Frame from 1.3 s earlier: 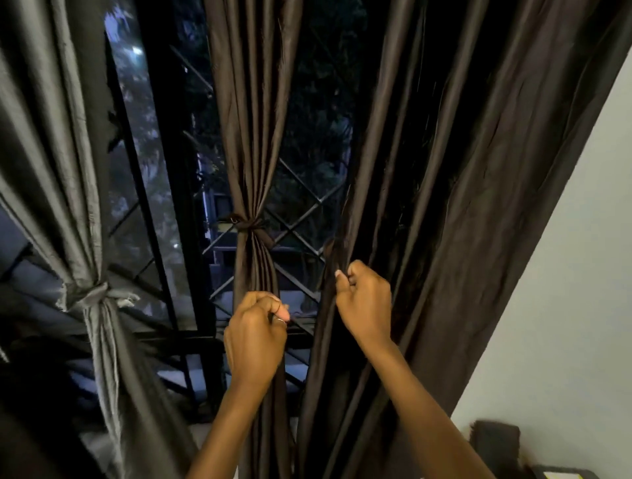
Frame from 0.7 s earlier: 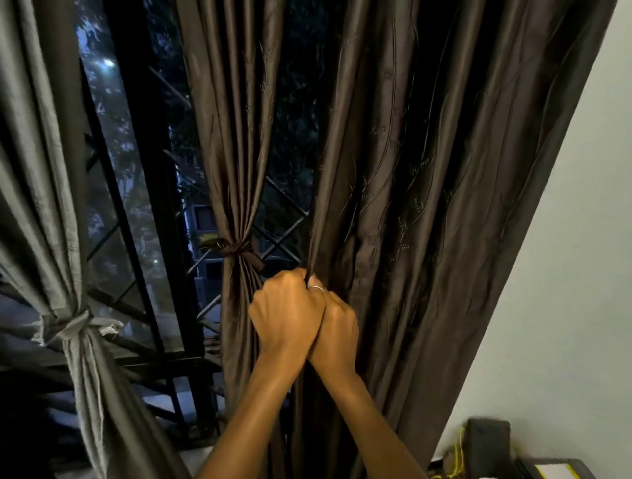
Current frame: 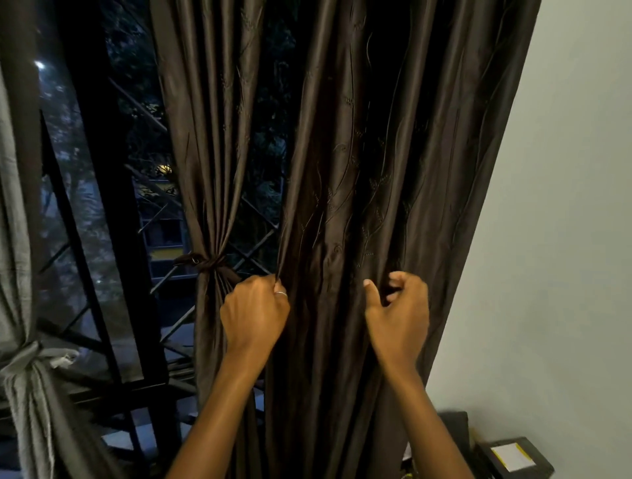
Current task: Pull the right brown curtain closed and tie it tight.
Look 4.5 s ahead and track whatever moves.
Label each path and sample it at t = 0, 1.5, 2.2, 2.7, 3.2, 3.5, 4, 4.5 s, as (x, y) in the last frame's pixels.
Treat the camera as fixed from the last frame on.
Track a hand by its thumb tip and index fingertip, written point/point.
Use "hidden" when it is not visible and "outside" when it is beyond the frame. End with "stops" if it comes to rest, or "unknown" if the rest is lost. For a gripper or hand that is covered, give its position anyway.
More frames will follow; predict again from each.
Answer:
dark brown curtain: (365, 237) (385, 242) (385, 243) (373, 246) (373, 253) (381, 253) (391, 251) (389, 248)
left hand: (270, 280)/(271, 302) (326, 284)/(313, 318) (313, 277)/(310, 306) (296, 274)/(287, 306) (293, 274)/(284, 308) (306, 278)/(293, 312) (329, 280)/(320, 319) (334, 277)/(324, 304)
right hand: (368, 282)/(390, 277) (318, 308)/(315, 313) (321, 312)/(312, 298) (404, 279)/(411, 285) (406, 287)/(410, 298) (370, 293)/(374, 308) (334, 304)/(332, 312) (337, 303)/(333, 313)

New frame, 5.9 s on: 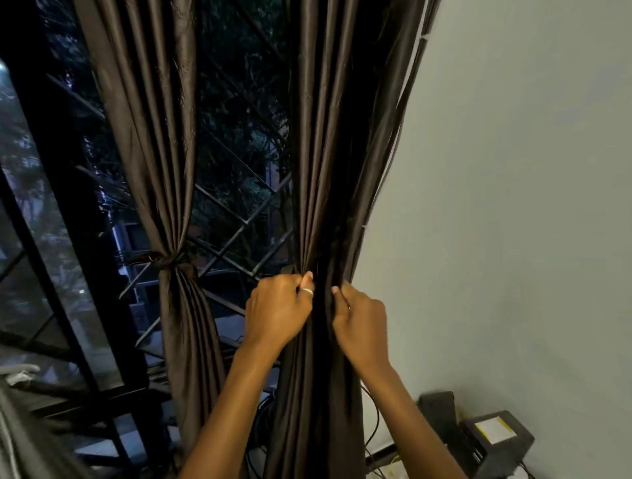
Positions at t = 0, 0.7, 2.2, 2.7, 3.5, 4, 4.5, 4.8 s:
brown fabric curtain tie: hidden hidden (369, 339) (365, 352) (363, 353) (360, 336) hidden hidden
left hand: (308, 273)/(291, 307) (339, 270)/(302, 298) (302, 276)/(296, 279) (332, 311)/(326, 280) (322, 293)/(317, 279) (319, 297)/(318, 283) (320, 300)/(302, 293) (323, 303)/(311, 293)
right hand: (340, 288)/(334, 297) (319, 315)/(313, 329) (329, 280)/(335, 259) (335, 290)/(327, 298) (328, 286)/(330, 297) (319, 291)/(318, 277) (320, 295)/(314, 278) (319, 297)/(317, 284)

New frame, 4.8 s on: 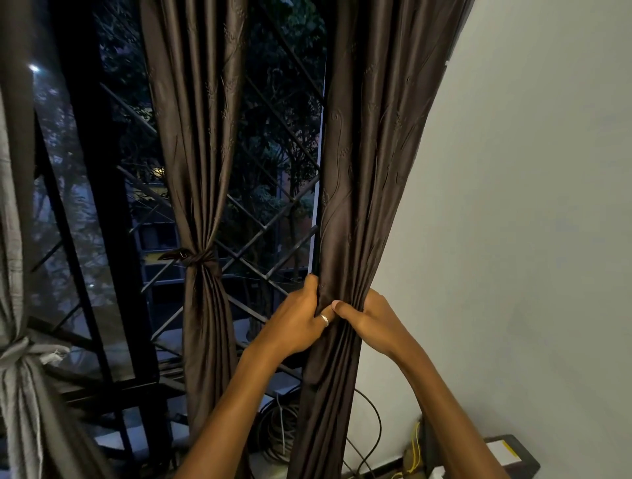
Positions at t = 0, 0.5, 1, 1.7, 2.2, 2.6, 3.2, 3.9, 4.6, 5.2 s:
dark brown curtain: (354, 237) (347, 235) (353, 238) (350, 239) (348, 237) (346, 238) stops
brown fabric curtain tie: hidden hidden (341, 311) (338, 306) (334, 299) (333, 299) (330, 295) (330, 290) (338, 301) (334, 302)
left hand: (337, 307)/(326, 297) (333, 295)/(311, 279) (327, 309)/(336, 299) (330, 305)/(332, 289) (325, 295)/(318, 318) (324, 292)/(319, 312) (318, 288)/(323, 300) (335, 312)/(329, 310) (327, 319)/(328, 330) (326, 306)/(317, 310)
right hand: (334, 301)/(333, 288) (348, 287)/(353, 300) (351, 300)/(358, 295) (344, 307)/(344, 301) (322, 320)/(335, 304) (329, 322)/(320, 312) (340, 316)/(334, 311) (333, 285)/(328, 287) (342, 270)/(348, 281) (348, 289)/(343, 291)

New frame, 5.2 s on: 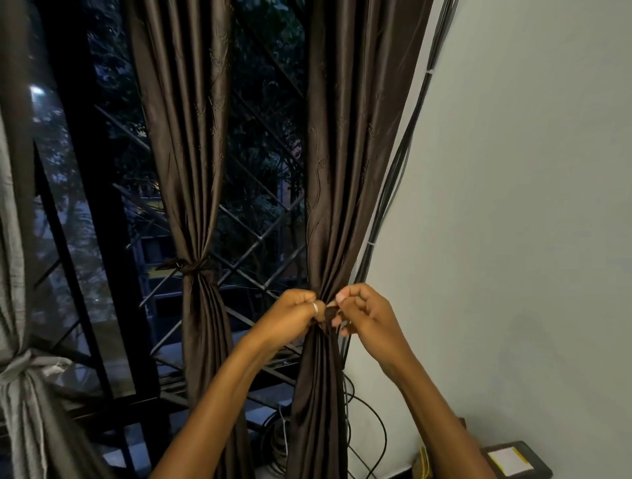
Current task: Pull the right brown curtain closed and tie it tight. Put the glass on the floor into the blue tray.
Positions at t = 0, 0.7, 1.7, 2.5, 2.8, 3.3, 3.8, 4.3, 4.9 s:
dark brown curtain: (336, 244) (342, 247) (340, 251) outside stops
brown fabric curtain tie: (330, 310) (335, 316) (337, 312) (321, 283) (321, 283) (321, 283) hidden hidden hidden
left hand: (319, 315)/(309, 318) (316, 311)/(311, 330) (306, 313)/(304, 333) (231, 453)/(237, 449) outside outside unknown
right hand: (340, 297)/(336, 299) (351, 322)/(341, 316) (376, 325)/(370, 322) (314, 406)/(308, 407) (264, 451)/(256, 457) outside outside outside outside

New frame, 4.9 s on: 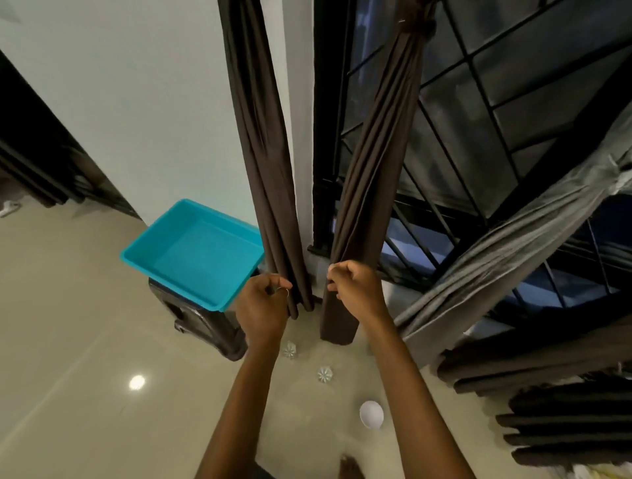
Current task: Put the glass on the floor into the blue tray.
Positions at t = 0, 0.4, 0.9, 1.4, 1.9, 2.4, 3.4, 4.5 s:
clear drinking glass: (289, 350) (289, 350) (289, 350) (289, 350) (289, 350) (289, 351) (285, 341) (249, 312)
left hand: (281, 286)/(288, 284) (238, 276)/(244, 275) (250, 283)/(248, 284) (271, 332)/(271, 329) (282, 343)/(278, 340) (284, 347)/(281, 340) (276, 336)/(281, 330) (233, 305)/(242, 303)
right hand: (332, 268)/(327, 274) (274, 265)/(268, 269) (280, 296)/(275, 295) (291, 339)/(289, 341) (296, 353)/(298, 353) (295, 350)/(301, 350) (289, 341)/(294, 337) (258, 315)/(264, 307)

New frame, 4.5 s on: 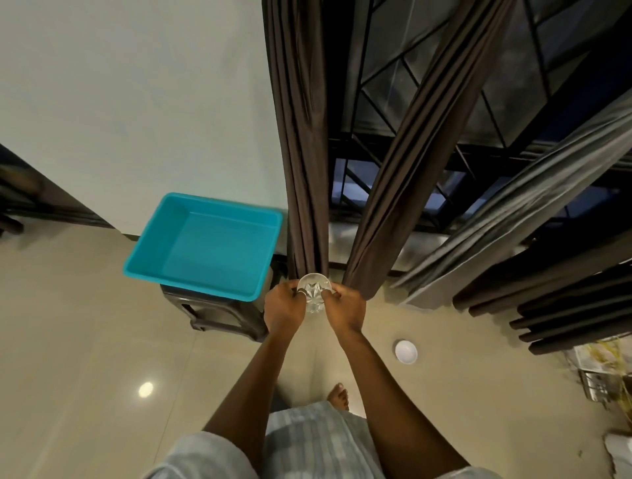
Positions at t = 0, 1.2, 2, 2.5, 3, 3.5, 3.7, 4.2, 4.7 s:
clear drinking glass: (314, 291) (190, 243) (176, 224) (178, 213) (189, 216) stops
left hand: (299, 289)/(304, 285) (175, 238)/(179, 234) (158, 222)/(167, 224) (165, 215)/(173, 214) (181, 216)/(186, 216) (170, 220)/(173, 225) (179, 219)/(181, 224) (215, 234)/(220, 240) (278, 257)/(281, 267)
right hand: (326, 291)/(326, 283) (197, 241)/(210, 240) (176, 226)/(182, 225) (171, 215)/(176, 213) (181, 219)/(184, 211) (186, 228)/(206, 225) (191, 225)/(207, 225) (216, 238)/(226, 234) (287, 267)/(287, 262)

